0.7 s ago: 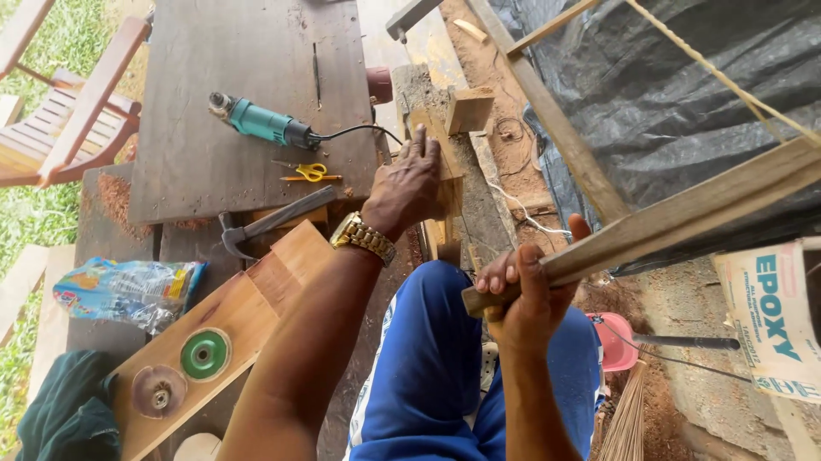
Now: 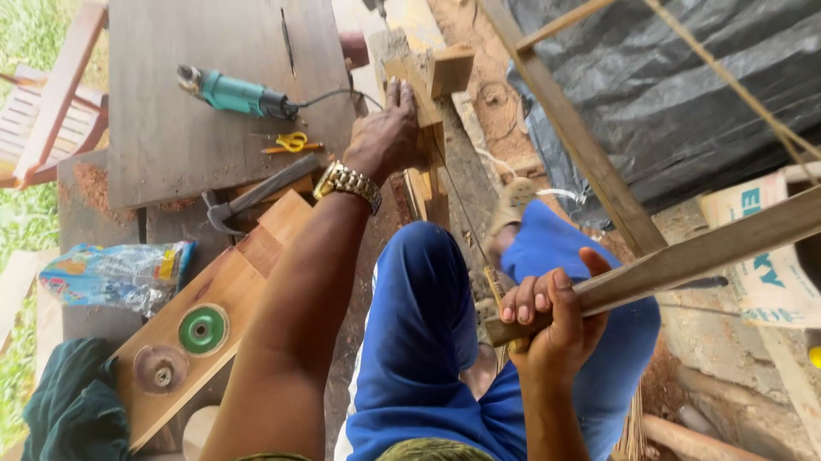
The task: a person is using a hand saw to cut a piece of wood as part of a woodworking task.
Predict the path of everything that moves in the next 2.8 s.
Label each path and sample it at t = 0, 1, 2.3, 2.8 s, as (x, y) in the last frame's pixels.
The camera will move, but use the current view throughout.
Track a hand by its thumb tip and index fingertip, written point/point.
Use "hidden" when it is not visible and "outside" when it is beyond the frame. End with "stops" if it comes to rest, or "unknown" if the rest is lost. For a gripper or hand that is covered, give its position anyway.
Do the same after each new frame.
wooden frame bow saw: (568, 125) (583, 152) (523, 64) (583, 158)
right hand: (561, 279)/(591, 247) (605, 376)/(594, 379) (514, 201)/(537, 187) (599, 376)/(580, 385)

